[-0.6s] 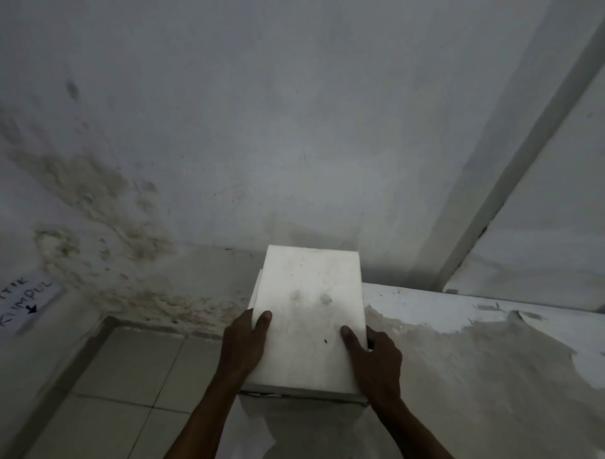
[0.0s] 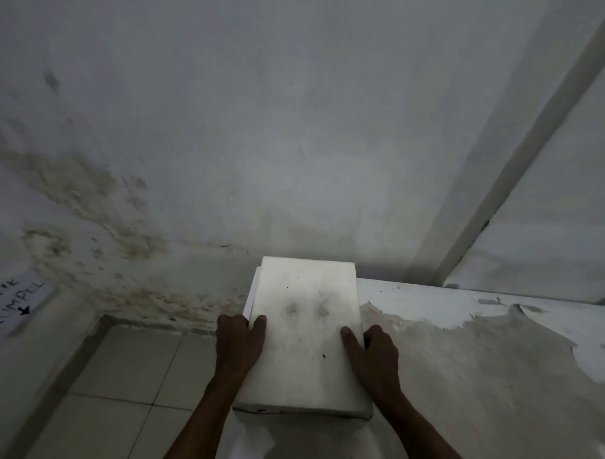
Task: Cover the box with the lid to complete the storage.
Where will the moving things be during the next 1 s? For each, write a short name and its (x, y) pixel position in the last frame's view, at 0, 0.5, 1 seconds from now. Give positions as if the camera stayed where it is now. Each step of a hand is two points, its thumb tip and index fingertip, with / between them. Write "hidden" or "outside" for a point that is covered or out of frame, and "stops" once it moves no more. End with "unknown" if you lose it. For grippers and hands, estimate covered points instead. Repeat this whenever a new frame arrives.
white cardboard lid: (306, 331) (305, 335) (305, 317)
shallow cardboard box: (306, 341) (304, 336) (305, 319)
left hand: (262, 317)/(250, 338) (265, 312)/(254, 310) (267, 294)/(258, 292)
right hand: (343, 329)/(358, 344) (345, 324)/(353, 307) (343, 305)/(352, 286)

